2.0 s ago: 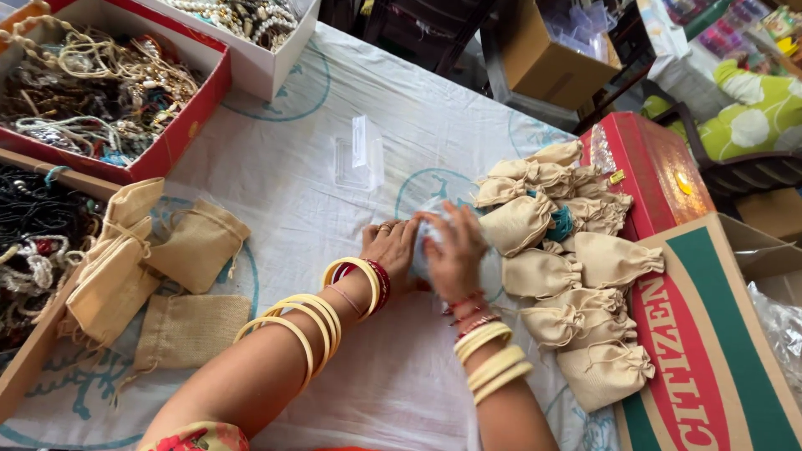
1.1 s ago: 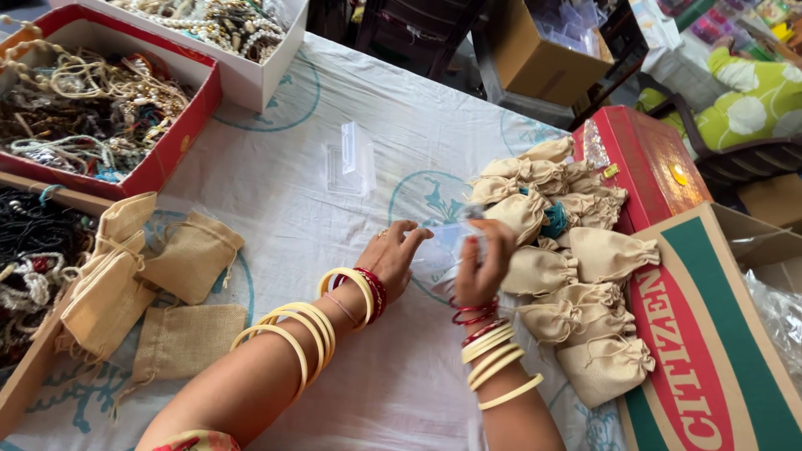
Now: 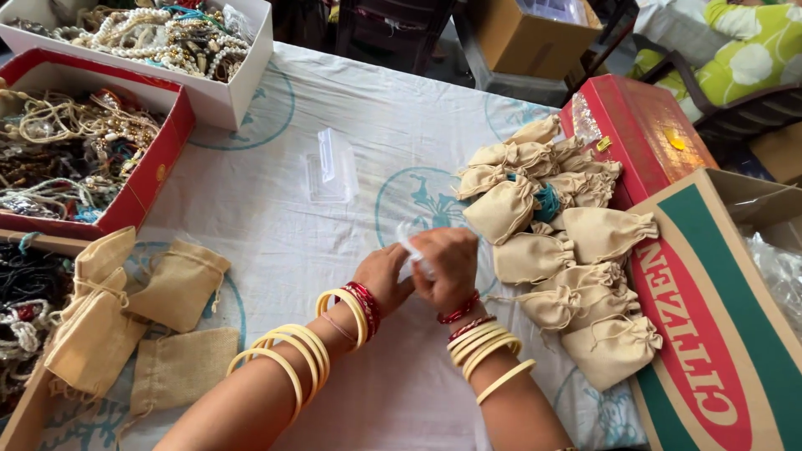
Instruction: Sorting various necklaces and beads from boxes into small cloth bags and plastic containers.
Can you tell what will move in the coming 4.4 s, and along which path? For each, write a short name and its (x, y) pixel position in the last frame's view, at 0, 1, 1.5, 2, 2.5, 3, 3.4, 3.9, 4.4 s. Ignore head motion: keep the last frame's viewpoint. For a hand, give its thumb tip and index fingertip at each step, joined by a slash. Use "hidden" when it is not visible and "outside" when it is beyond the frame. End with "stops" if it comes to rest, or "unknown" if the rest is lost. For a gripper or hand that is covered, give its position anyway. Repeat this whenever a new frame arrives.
small clear plastic hinged box: (411, 261) (423, 258) (440, 249) (416, 255) (417, 250) (411, 249) (397, 252) (408, 258) (412, 256)
pale blue wiping cloth: (416, 252) (432, 238) (492, 240) (426, 239) (436, 244) (426, 233) (400, 240) (432, 247) (438, 253)
left hand: (418, 278)/(417, 249) (424, 277)/(418, 231) (421, 264)/(413, 244) (424, 273)/(407, 228) (424, 272)/(406, 221) (416, 281)/(405, 217) (406, 276)/(393, 225) (409, 289)/(397, 231) (409, 289)/(398, 229)
right hand: (412, 257)/(415, 238) (439, 234)/(437, 224) (519, 223)/(511, 218) (434, 244)/(425, 237) (449, 238)/(441, 240) (424, 233)/(427, 223) (394, 260)/(398, 243) (427, 245)/(426, 236) (436, 255)/(428, 252)

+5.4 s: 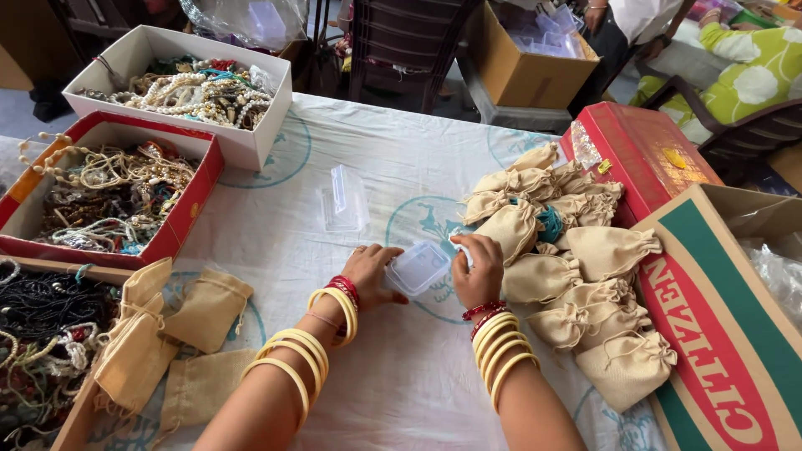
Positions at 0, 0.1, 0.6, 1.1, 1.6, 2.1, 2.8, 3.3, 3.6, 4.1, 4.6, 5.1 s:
small clear plastic hinged box: (417, 267) (416, 255) (413, 248) (413, 256) (421, 249) (410, 247) (418, 254) (417, 243) (417, 242) (418, 241) (414, 238) (430, 250)
pale blue wiping cloth: (461, 251) (462, 248) (413, 271) (429, 241) (416, 281) (408, 232) (474, 211) (424, 231) (421, 230) (426, 275) (426, 269) (474, 269)
left hand: (404, 303)/(399, 249) (407, 292)/(396, 240) (408, 285)/(394, 245) (403, 278)/(395, 262) (401, 277)/(395, 261) (405, 274)/(395, 263) (401, 186)/(382, 170) (423, 248)/(408, 225) (423, 248)/(405, 224) (395, 248)/(398, 221) (390, 249)/(396, 220) (423, 260)/(413, 214)
right hand: (462, 253)/(454, 240) (464, 252)/(456, 237) (414, 273)/(401, 264) (429, 247)/(423, 233) (413, 275)/(409, 272) (400, 268)/(403, 232) (461, 197)/(460, 184) (424, 255)/(420, 228) (418, 281)/(418, 231) (421, 277)/(417, 269) (419, 277)/(415, 255) (456, 253)/(464, 251)

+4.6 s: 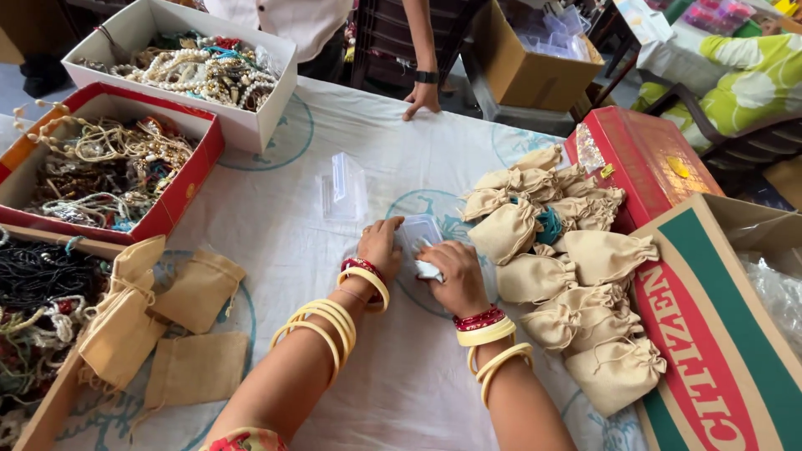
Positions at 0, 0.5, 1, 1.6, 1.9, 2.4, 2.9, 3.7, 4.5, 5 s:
small clear plastic hinged box: (419, 238) (434, 251) (418, 244) (421, 244) (415, 249) (410, 237) (429, 246) (447, 252) (422, 275) (431, 271)
pale blue wiping cloth: (429, 269) (477, 273) (431, 233) (478, 264) (433, 238) (432, 232) (460, 242) (487, 233) (427, 281) (453, 260)
left hand: (394, 247)/(401, 218) (426, 261)/(419, 214) (419, 268)/(411, 216) (414, 266)/(409, 223) (411, 268)/(407, 224) (407, 264)/(402, 228) (419, 271)/(406, 227) (404, 256)/(433, 232) (419, 317)/(435, 240) (425, 303)/(434, 236)
right hand: (422, 277)/(419, 255) (460, 255)/(468, 255) (421, 259)/(423, 234) (444, 243)/(441, 224) (427, 253)/(424, 230) (426, 256)/(424, 233) (462, 241)/(461, 224) (488, 236)/(492, 215) (422, 282)/(420, 272) (448, 261)/(453, 251)

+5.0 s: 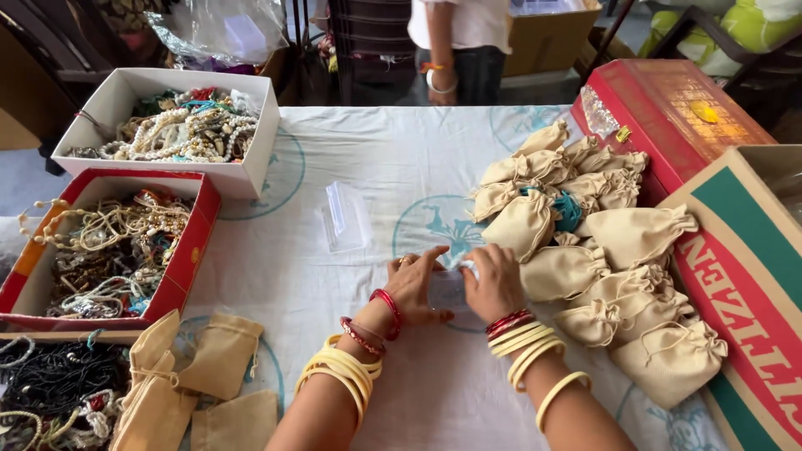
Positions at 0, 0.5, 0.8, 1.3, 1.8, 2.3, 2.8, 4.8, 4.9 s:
small clear plastic hinged box: (447, 286) (453, 286) (439, 289) (452, 285) (443, 289) (456, 278) (452, 276) (425, 303) (435, 304)
pale blue wiping cloth: (469, 268) (482, 281) (444, 289) (479, 274) (451, 303) (473, 269) (466, 272) (432, 304) (444, 299)
left hand: (448, 319)/(444, 246) (446, 317)/(443, 250) (445, 313)/(441, 241) (449, 317)/(447, 256) (448, 316)/(441, 248) (221, 401)/(183, 381) outside unknown
right hand: (464, 271)/(467, 259) (474, 285)/(475, 280) (440, 292)/(436, 284) (474, 278)/(472, 275) (454, 306)/(441, 302) (478, 274)/(472, 272) (468, 276)/(461, 269) (427, 325)/(425, 289) (439, 312)/(437, 285)

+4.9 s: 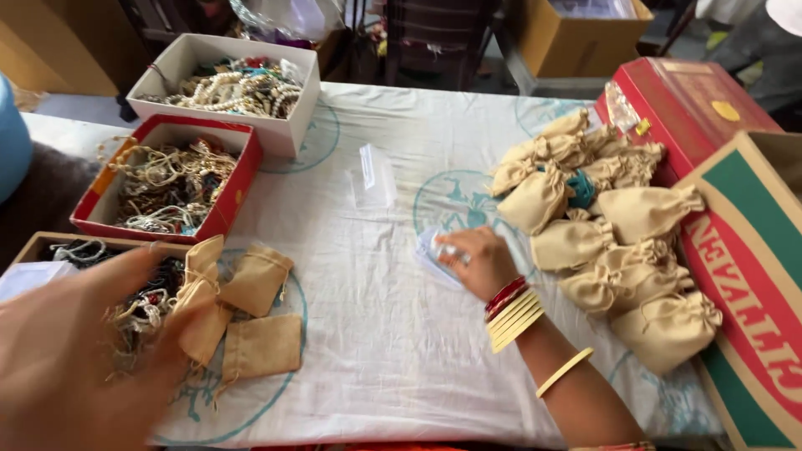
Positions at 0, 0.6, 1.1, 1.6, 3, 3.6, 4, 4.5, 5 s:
pale blue wiping cloth: (447, 251) (450, 270) (434, 259) (435, 253) (434, 255) (455, 269) (446, 267) (458, 257) (453, 270)
left hand: (244, 292)/(206, 235) (440, 278)/(448, 219) (434, 283)/(434, 230) (433, 280)/(431, 231) (427, 278)/(429, 232) (431, 280)/(436, 233) (419, 276)/(436, 231) (431, 276)/(435, 229) (429, 270)/(438, 224)
right hand: (442, 261)/(443, 237) (464, 287)/(451, 252) (449, 274)/(437, 259) (443, 264)/(433, 245) (447, 263)/(434, 237) (468, 275)/(443, 252) (450, 276)/(423, 258) (474, 262)/(447, 245) (473, 277)/(437, 264)

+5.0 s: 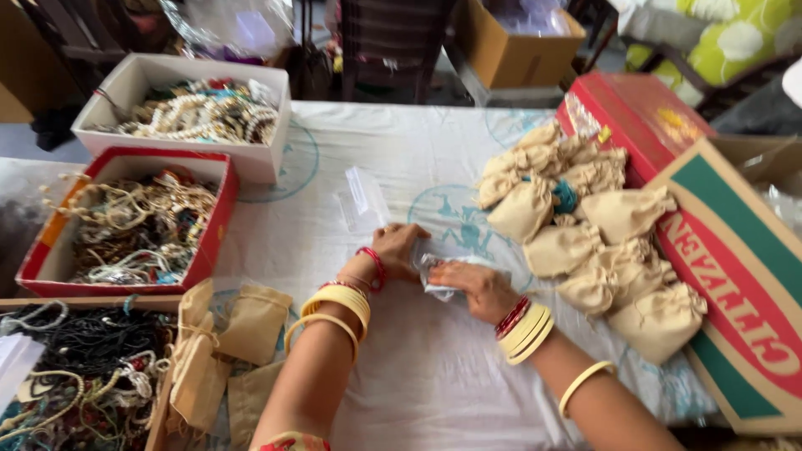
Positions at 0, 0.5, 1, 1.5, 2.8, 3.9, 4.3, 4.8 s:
small clear plastic hinged box: (436, 263) (441, 257) (438, 253) (441, 251) (452, 236) (450, 222) stops
pale blue wiping cloth: (449, 278) (567, 294) hidden hidden (557, 318) hidden hidden hidden
filled beige drawstring pouch: (568, 292) (568, 292) (568, 292) (568, 292) (585, 283) (456, 242) (459, 249) (451, 244)
left hand: (422, 281)/(426, 233) (425, 279)/(427, 225) (422, 279)/(429, 223) (421, 280)/(422, 216) (448, 262)/(442, 231) (433, 271)/(424, 256) (431, 268)/(432, 256) (434, 248)/(433, 239)
right hand: (469, 284)/(434, 275) (546, 298)/(522, 287) (458, 284)/(455, 239) (451, 259)/(451, 232) (588, 280)/(605, 252) (463, 239)/(443, 214) (456, 246)/(455, 228) (460, 253)/(449, 245)

